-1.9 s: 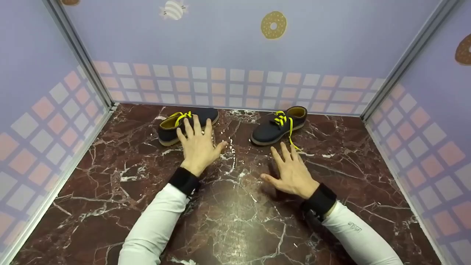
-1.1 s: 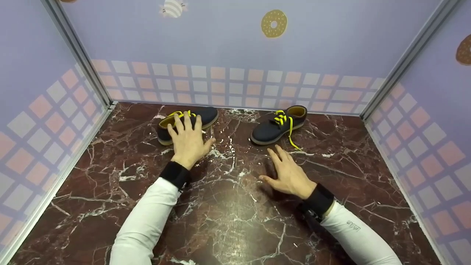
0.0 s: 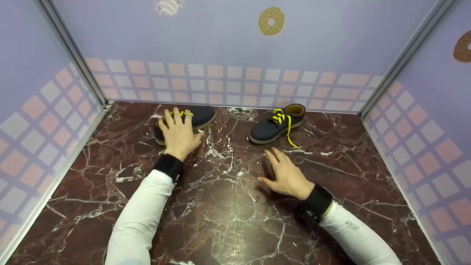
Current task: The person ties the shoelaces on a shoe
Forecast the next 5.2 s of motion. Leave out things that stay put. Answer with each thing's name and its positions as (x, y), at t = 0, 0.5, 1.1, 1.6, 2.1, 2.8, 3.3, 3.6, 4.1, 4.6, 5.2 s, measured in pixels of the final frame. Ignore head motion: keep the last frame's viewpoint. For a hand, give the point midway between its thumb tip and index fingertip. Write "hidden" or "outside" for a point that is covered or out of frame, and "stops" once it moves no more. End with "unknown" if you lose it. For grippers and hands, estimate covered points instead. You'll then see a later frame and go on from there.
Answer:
left hand: (193, 120) (190, 118) (189, 116) (185, 114) (183, 115) (183, 118) (184, 118) (184, 118) (183, 120) (183, 124) (185, 126)
right hand: (260, 161) (260, 162) (258, 162) (259, 161) (256, 161) (252, 160) (250, 160) (249, 159) stops

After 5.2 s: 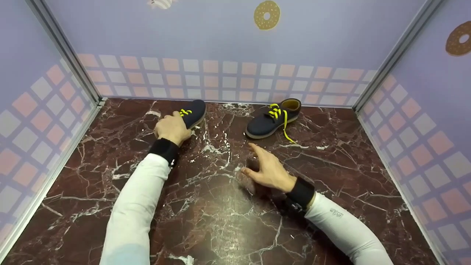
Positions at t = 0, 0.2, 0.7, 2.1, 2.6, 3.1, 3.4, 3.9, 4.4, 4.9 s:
dark shoe with yellow laces: (182, 119) (183, 120) (188, 125) (201, 137) (208, 141) (213, 145) (217, 148) (222, 152) (231, 160) (235, 165)
left hand: (181, 122) (182, 122) (187, 125) (202, 135) (209, 140) (216, 148) (219, 149) (224, 153) (230, 160) (238, 167)
right hand: (243, 153) (243, 154) (241, 155) (238, 158) (238, 156) (239, 155) (238, 154) (235, 152) (236, 154) (234, 157)

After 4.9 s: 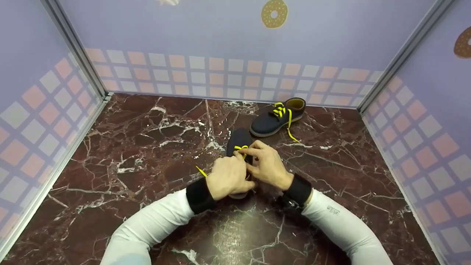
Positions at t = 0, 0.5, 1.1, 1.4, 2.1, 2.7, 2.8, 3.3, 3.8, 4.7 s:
left hand: (242, 164) (246, 165) (229, 160) (227, 162) (229, 150) (235, 139) (236, 139) (238, 133) (243, 132) (252, 136)
right hand: (238, 154) (242, 154) (249, 146) (250, 146) (250, 147) (248, 146) (248, 146) (248, 141) (253, 131) (253, 119)

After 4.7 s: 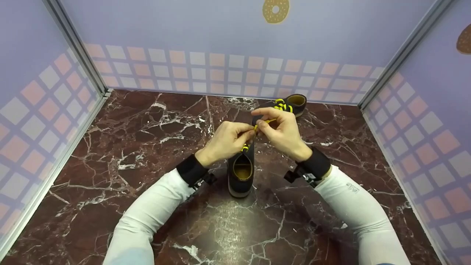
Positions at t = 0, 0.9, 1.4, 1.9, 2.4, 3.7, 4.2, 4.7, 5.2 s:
left hand: (253, 132) (249, 131) (248, 127) (247, 126) (246, 125) (249, 125) (247, 126) (242, 122) (239, 124)
right hand: (254, 116) (258, 119) (251, 129) (250, 130) (251, 135) (242, 131) (244, 136) (245, 134) (253, 131)

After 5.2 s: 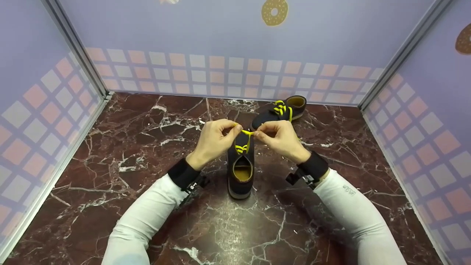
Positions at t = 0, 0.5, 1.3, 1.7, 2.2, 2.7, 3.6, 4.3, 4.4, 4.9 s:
left hand: (238, 125) (234, 128) (227, 131) (226, 133) (223, 135) (219, 135) (212, 138) (207, 140) (207, 140) (202, 146)
right hand: (252, 132) (259, 132) (264, 133) (265, 132) (269, 133) (273, 135) (277, 138) (280, 141) (281, 142) (282, 147)

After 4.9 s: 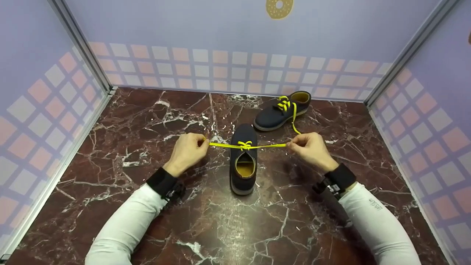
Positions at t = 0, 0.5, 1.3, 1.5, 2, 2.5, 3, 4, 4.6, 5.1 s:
left hand: (205, 142) (203, 145) (238, 147) (238, 148) (236, 149) (230, 151) (234, 149) (241, 137) stops
right hand: (285, 143) (284, 148) (256, 146) (254, 147) (255, 149) (259, 152) (261, 154) (260, 158) (261, 157) (261, 151)

